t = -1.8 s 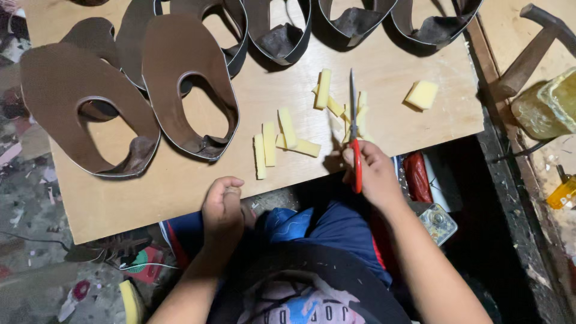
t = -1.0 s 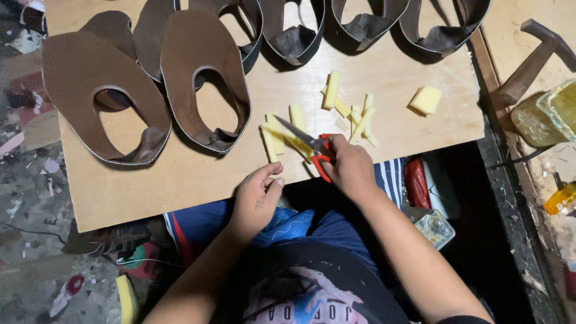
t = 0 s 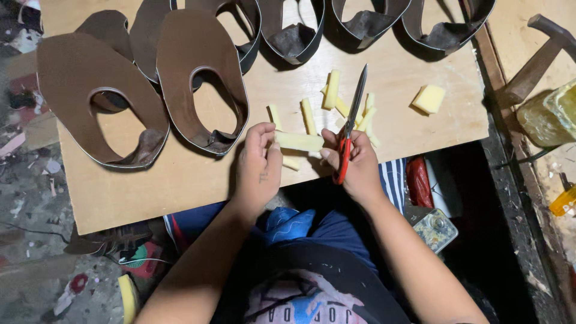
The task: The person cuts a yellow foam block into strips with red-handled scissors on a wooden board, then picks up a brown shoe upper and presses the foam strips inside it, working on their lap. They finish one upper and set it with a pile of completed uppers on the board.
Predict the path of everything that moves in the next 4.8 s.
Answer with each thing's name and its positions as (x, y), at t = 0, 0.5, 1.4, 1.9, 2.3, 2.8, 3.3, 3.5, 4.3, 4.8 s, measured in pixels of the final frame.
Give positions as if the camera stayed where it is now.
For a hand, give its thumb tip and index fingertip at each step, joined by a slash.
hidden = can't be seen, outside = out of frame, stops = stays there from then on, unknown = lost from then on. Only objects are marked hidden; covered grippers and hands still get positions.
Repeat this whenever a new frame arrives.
red-handled scissors: (347, 135) (346, 154) (351, 182) (351, 182) (354, 183) (352, 185) (362, 176) (363, 170) (406, 118) (395, 109)
yellow foam strip: (299, 141) (308, 142) (326, 134) (325, 134) (326, 134) (329, 136) (347, 146) (348, 141) (289, 119) (287, 127)
left hand: (275, 144)/(272, 122) (313, 149)/(314, 134) (330, 145)/(331, 127) (328, 146)/(327, 126) (330, 144)/(331, 128) (328, 141)/(315, 108) (347, 149)/(335, 119) (350, 144)/(337, 114) (294, 134)/(280, 107) (228, 196)/(232, 185)
right hand: (326, 152)/(337, 136) (327, 174)/(336, 161) (343, 205)/(347, 188) (343, 207)/(348, 187) (347, 204)/(348, 197) (344, 208)/(346, 198) (352, 193)/(352, 188) (355, 187)/(355, 185) (399, 141)/(418, 137) (390, 131)/(407, 123)

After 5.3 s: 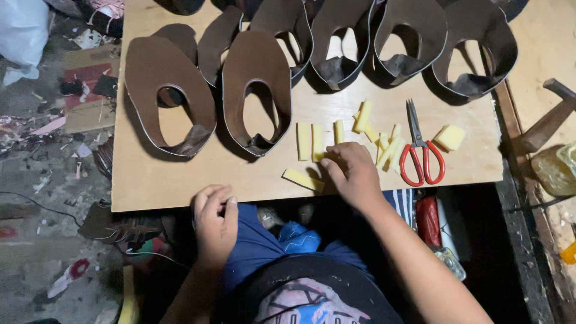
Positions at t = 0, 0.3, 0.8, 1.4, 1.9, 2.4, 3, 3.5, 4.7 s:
brown shoe upper: hidden outside outside outside (353, 103) (346, 130) (256, 213) (273, 228) (247, 201)
yellow foam strip: (303, 141) (303, 141) (303, 141) (303, 141) (303, 141) (303, 141) (303, 141) (303, 141) (291, 178)
left hand: (231, 202)/(228, 193) (219, 193)/(220, 204) (198, 4)/outside outside (297, 154)/(304, 145) (267, 190)/(262, 183) (295, 186)/(304, 186) (320, 210)/(304, 198) (282, 173)/(272, 158)
right hand: (327, 161)/(332, 152) (321, 140)/(327, 137) (378, 195)/(390, 181) (380, 199)/(395, 189) (368, 157)/(376, 131) (387, 158)/(391, 142) (327, 200)/(328, 171) (321, 196)/(322, 190) (298, 184)/(299, 179)

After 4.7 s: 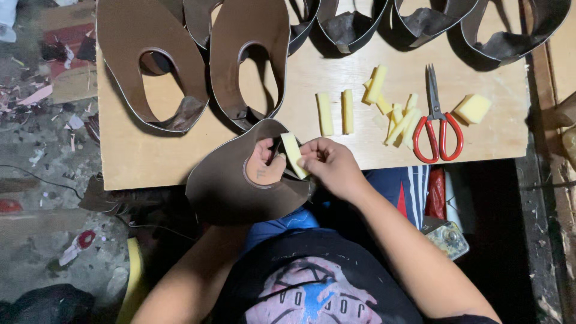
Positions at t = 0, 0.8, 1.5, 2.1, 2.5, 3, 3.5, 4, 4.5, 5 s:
brown shoe upper: (248, 178) (261, 190) (272, 209) (272, 206) (268, 209) (232, 195) (266, 219) (270, 223) (256, 216) (263, 216)
yellow foam strip: (294, 155) (293, 160) (291, 164) (293, 162) (302, 169) (250, 149) (306, 196) (309, 204) (307, 196) (306, 175)
left hand: (284, 149)/(273, 132) (297, 156)/(286, 126) (283, 172)/(286, 164) (283, 162)/(289, 150) (288, 168)/(294, 158) (260, 186)/(236, 154) (291, 202)/(295, 189) (298, 199)/(306, 187) (279, 190)/(287, 171) (294, 180)/(296, 167)
right hand: (302, 161)/(302, 155) (296, 152)/(302, 151) (298, 168)/(300, 164) (306, 167)/(308, 164) (310, 179)/(313, 148) (304, 183)/(304, 173) (312, 183)/(303, 166) (304, 184)/(304, 170) (311, 186)/(306, 176) (307, 176)/(307, 165)

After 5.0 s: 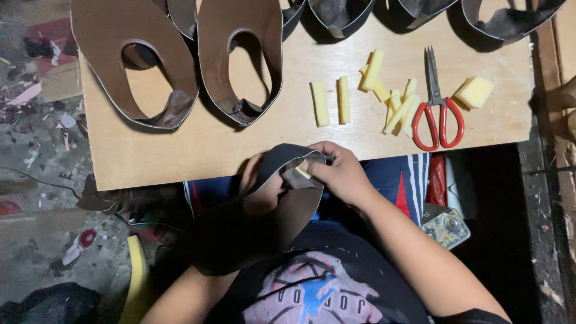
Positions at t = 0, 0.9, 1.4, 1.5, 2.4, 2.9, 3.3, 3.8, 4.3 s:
brown shoe upper: (261, 212) (271, 200) (269, 197) (270, 198) (278, 198) (260, 197) (271, 212) (249, 208) (274, 221)
yellow foam strip: (303, 168) (299, 163) (296, 160) (295, 162) (288, 158) (284, 156) (306, 182) hidden hidden
left hand: (291, 173)/(294, 159) (289, 164)/(287, 150) (295, 173)/(288, 165) (293, 176)/(287, 162) (286, 172)/(285, 163) (275, 159)/(281, 145) (288, 183)/(285, 170) (289, 176)/(295, 165) (279, 180)/(294, 171)
right hand: (304, 168)/(305, 157) (303, 162)/(310, 160) (303, 162)/(305, 159) (303, 165)/(307, 161) (300, 164)/(305, 161) (302, 164)/(297, 153) (307, 171)/(306, 164) (305, 171)/(300, 173) (308, 176)/(307, 176)

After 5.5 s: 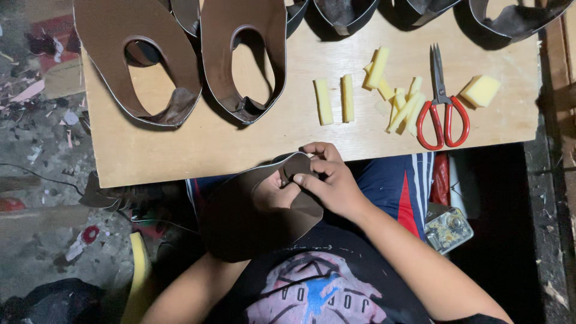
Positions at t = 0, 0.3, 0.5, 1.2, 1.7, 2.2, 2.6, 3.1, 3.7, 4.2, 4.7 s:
brown shoe upper: (263, 207) (269, 200) (272, 209) (295, 189) (288, 215) (296, 215) (298, 217) (291, 219) (286, 217) (288, 218) (287, 213)
left hand: (300, 181)/(305, 162) (304, 183)/(308, 168) (306, 183)/(310, 166) (300, 181)/(307, 151) (263, 155)/(278, 153) (262, 158)/(282, 152) (264, 161)/(283, 159) (260, 159)/(278, 162) (270, 156)/(280, 156) (283, 163)/(283, 157) (288, 166)/(286, 155)
right hand: (300, 181)/(300, 172) (300, 182)/(297, 173) (302, 180)/(307, 173) (307, 170)/(320, 150) (321, 166)/(323, 159) (313, 165)/(322, 150) (313, 165)/(320, 159) (306, 179)/(321, 172) (300, 190)/(298, 174) (301, 191)/(295, 177) (305, 178)/(324, 182)

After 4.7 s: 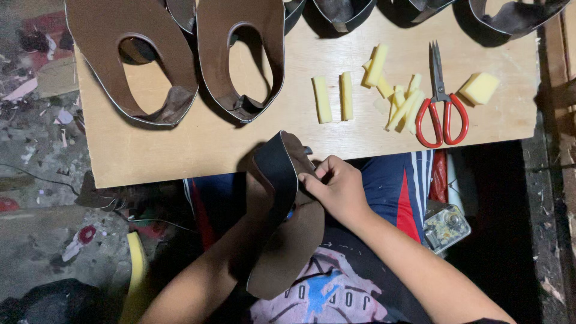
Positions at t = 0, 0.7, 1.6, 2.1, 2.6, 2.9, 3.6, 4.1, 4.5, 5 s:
red-handled scissors: (440, 95) (440, 95) (440, 95) (438, 97) (397, 181) (361, 205) (354, 204) (352, 199) (352, 199) (416, 130)
brown shoe upper: (286, 212) (284, 214) (293, 204) (272, 191) (241, 189) (248, 191) (251, 197) (262, 195) (253, 194) (230, 195)
left hand: (286, 165)/(284, 154) (291, 165)/(289, 155) (298, 166)/(298, 156) (300, 183)/(301, 168) (279, 151)/(286, 144) (278, 145)/(285, 140) (295, 165)/(298, 163) (285, 154)/(294, 151) (282, 199)/(288, 166) (277, 167)/(283, 141)
right hand: (304, 177)/(323, 180) (306, 171)/(304, 167) (321, 172)/(325, 163) (424, 126)/(440, 126) (408, 217)/(394, 181) (378, 233)/(367, 215) (371, 231)/(362, 214) (371, 216)/(363, 212) (372, 216)/(365, 212) (421, 156)/(433, 142)

